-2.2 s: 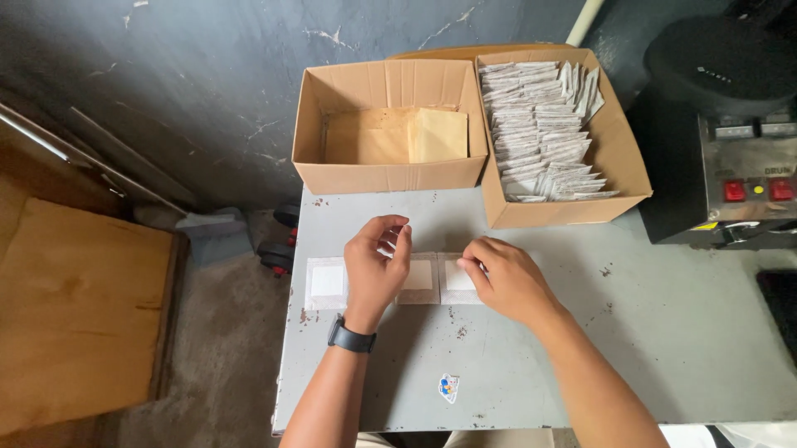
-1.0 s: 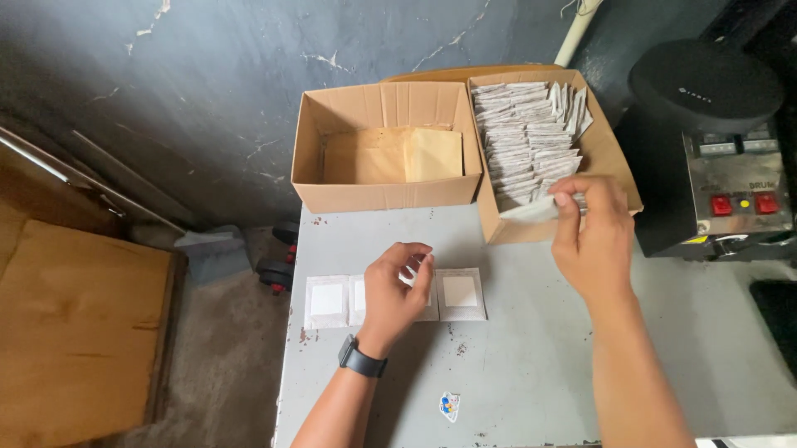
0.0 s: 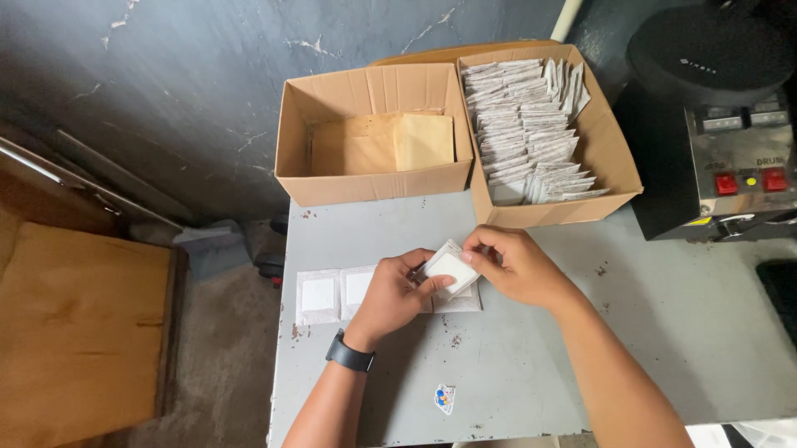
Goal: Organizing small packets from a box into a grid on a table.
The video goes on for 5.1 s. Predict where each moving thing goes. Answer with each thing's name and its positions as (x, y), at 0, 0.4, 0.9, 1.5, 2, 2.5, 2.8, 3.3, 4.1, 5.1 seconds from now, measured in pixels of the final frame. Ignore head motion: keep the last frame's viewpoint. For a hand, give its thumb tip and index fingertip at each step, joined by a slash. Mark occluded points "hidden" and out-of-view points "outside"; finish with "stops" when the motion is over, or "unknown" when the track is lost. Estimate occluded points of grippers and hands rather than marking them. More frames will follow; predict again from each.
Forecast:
small stack of white packets: (448, 270) (435, 254) (444, 260) (436, 239) (441, 237) (437, 239) (425, 244) (428, 253) (437, 250) (427, 260)
left hand: (453, 283)/(448, 269) (439, 264)/(433, 253) (454, 277)/(443, 258) (437, 263)/(427, 253) (435, 261)/(432, 265) (410, 243)/(413, 248) (389, 236)/(402, 247) (404, 241)/(406, 246) (411, 247)/(410, 241) (408, 248)/(407, 233)
right hand: (471, 255)/(468, 259) (470, 248)/(467, 249) (466, 239)/(464, 238) (442, 264)/(445, 259) (448, 261)/(450, 264) (443, 260)/(442, 270) (442, 262)/(441, 264) (436, 278)/(438, 278) (434, 273)/(438, 280) (424, 277)/(430, 288)

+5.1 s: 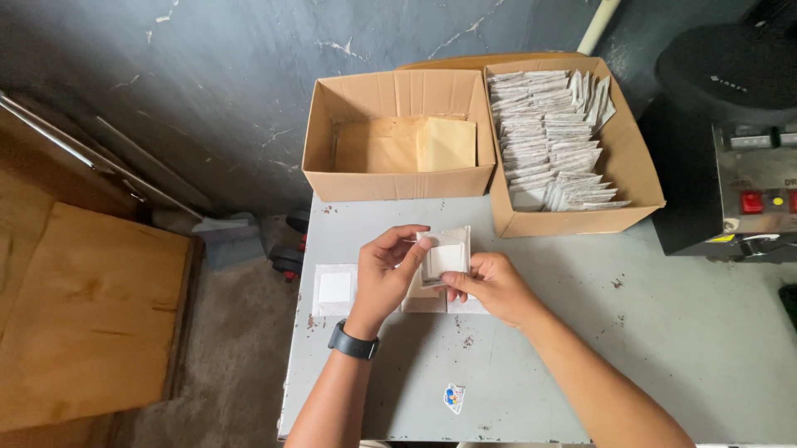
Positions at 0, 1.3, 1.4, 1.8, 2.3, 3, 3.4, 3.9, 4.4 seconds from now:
small stack of white packets: (445, 258) (453, 254) (452, 254) (450, 253) (444, 249) (448, 258) (461, 256) (458, 265) (456, 270)
left hand: (427, 244)/(426, 230) (448, 274)/(440, 232) (449, 275)/(441, 233) (443, 255)/(440, 231) (427, 242)/(435, 232) (455, 264)/(446, 258) (448, 269)/(443, 269) (461, 276)/(448, 269) (444, 256)/(440, 271)
right hand: (441, 275)/(445, 285) (445, 278)/(442, 285) (445, 278)/(443, 283) (446, 277)/(445, 284) (457, 255)/(457, 266) (466, 248)/(466, 254) (482, 237)/(477, 249) (469, 244)/(468, 260) (476, 247)/(479, 272)

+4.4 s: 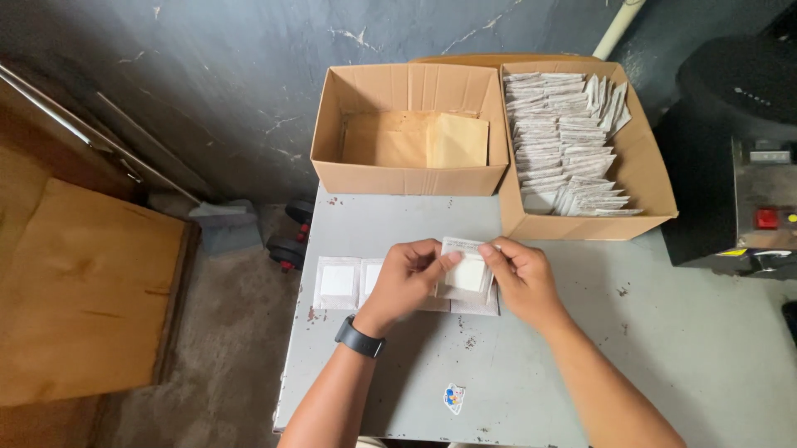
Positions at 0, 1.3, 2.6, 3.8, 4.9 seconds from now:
small stack of white packets: (466, 270) (518, 288) stops
small stack of white packets: hidden hidden hidden (587, 208) (488, 278)
left hand: (455, 255)/(449, 270) (474, 306)/(474, 287) (468, 290)/(469, 280) (473, 285)/(473, 276) (485, 309)/(492, 282)
right hand: (487, 247)/(489, 273) (528, 298)/(527, 276) (528, 249)/(545, 246) (624, 213)/(603, 217) (514, 252)/(502, 261)

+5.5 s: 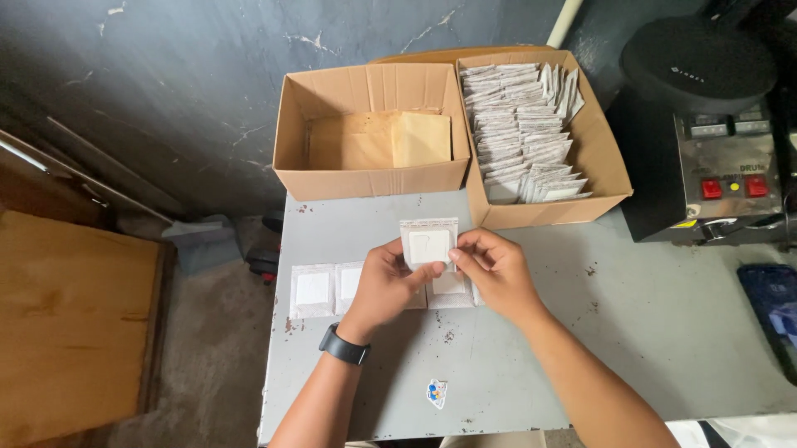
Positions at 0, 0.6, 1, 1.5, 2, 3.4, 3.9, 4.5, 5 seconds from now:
small stack of white packets: (430, 245) (439, 241) (447, 243) (436, 231) (436, 243) (435, 271) (317, 366) (311, 347) (311, 345)
left hand: (450, 263)/(439, 253) (434, 259)/(413, 263) (425, 260)/(416, 255) (438, 258)/(429, 249) (448, 266)/(443, 255) (425, 252)/(424, 271) (322, 368)/(295, 353) (326, 360)/(318, 350) (329, 357)/(315, 343)
right hand: (454, 255)/(455, 253) (450, 250)/(456, 256) (452, 252)/(457, 245) (452, 252)/(453, 263) (447, 259)/(453, 269) (460, 247)/(454, 270) (462, 243)/(460, 267) (449, 255)/(456, 271) (447, 259)/(454, 271)

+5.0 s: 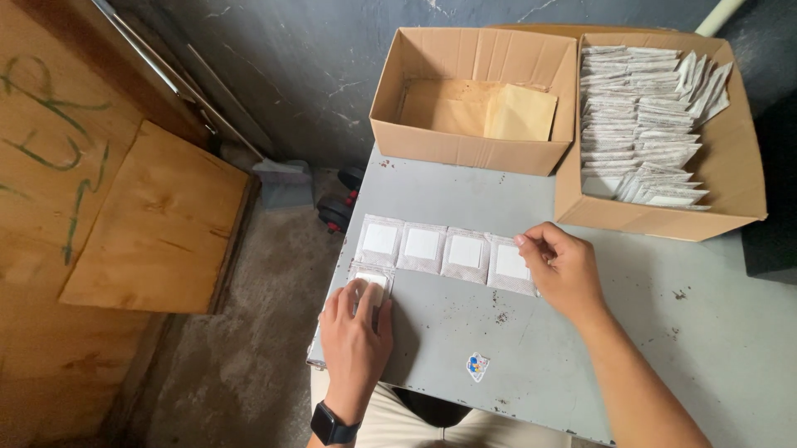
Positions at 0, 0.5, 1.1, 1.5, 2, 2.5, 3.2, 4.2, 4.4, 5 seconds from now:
small stack of white packets: hidden hidden hidden hidden (632, 164) (517, 230) (524, 211) (518, 228) (523, 238) (517, 252)
left hand: (385, 302)/(375, 286) (385, 301)/(378, 290) (518, 211)/(517, 214) (591, 178)/(594, 172) (621, 148)/(617, 150) (506, 208)/(511, 207) (512, 236)/(511, 220) (515, 241)/(510, 240) (518, 250)/(504, 258) (508, 236)/(498, 249)
right hand: (521, 239)/(526, 253) (518, 243)/(525, 254) (513, 245)/(510, 236) (519, 245)/(520, 238) (522, 243)/(528, 238) (527, 238)/(526, 228) (523, 241)/(523, 233) (527, 236)/(520, 263) (551, 228)/(540, 255) (543, 234)/(540, 264)

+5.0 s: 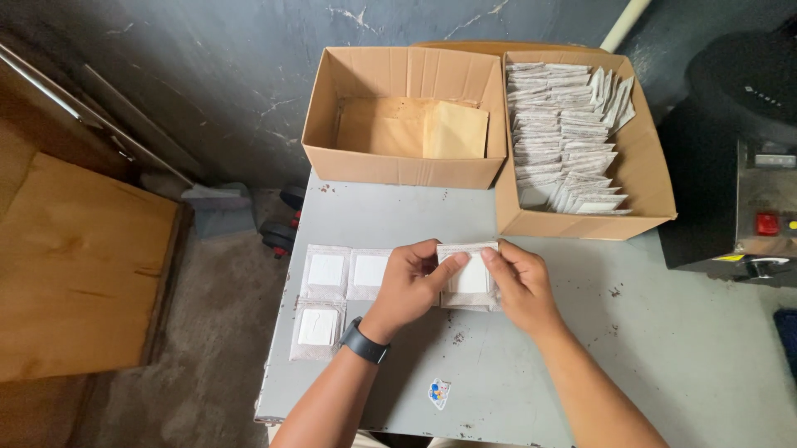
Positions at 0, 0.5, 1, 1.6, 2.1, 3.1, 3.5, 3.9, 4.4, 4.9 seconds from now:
small stack of white packets: (468, 273) (464, 268) (467, 253) (466, 242) (477, 267) (387, 351) (370, 340) stops
left hand: (458, 257)/(449, 272) (445, 243)/(456, 261) (448, 242)/(454, 258) (472, 261)/(462, 252) (486, 280)/(472, 279) (394, 384)/(379, 356) (431, 417)/(396, 350) (419, 404)/(393, 347) (416, 399)/(392, 345) (372, 361)/(352, 330)
right hand: (491, 252)/(492, 282) (465, 265)/(480, 295) (474, 252)/(472, 282) (478, 249)/(478, 274) (475, 252)/(486, 278) (485, 249)/(488, 254) (480, 253)/(481, 254) (478, 254)/(481, 254) stops

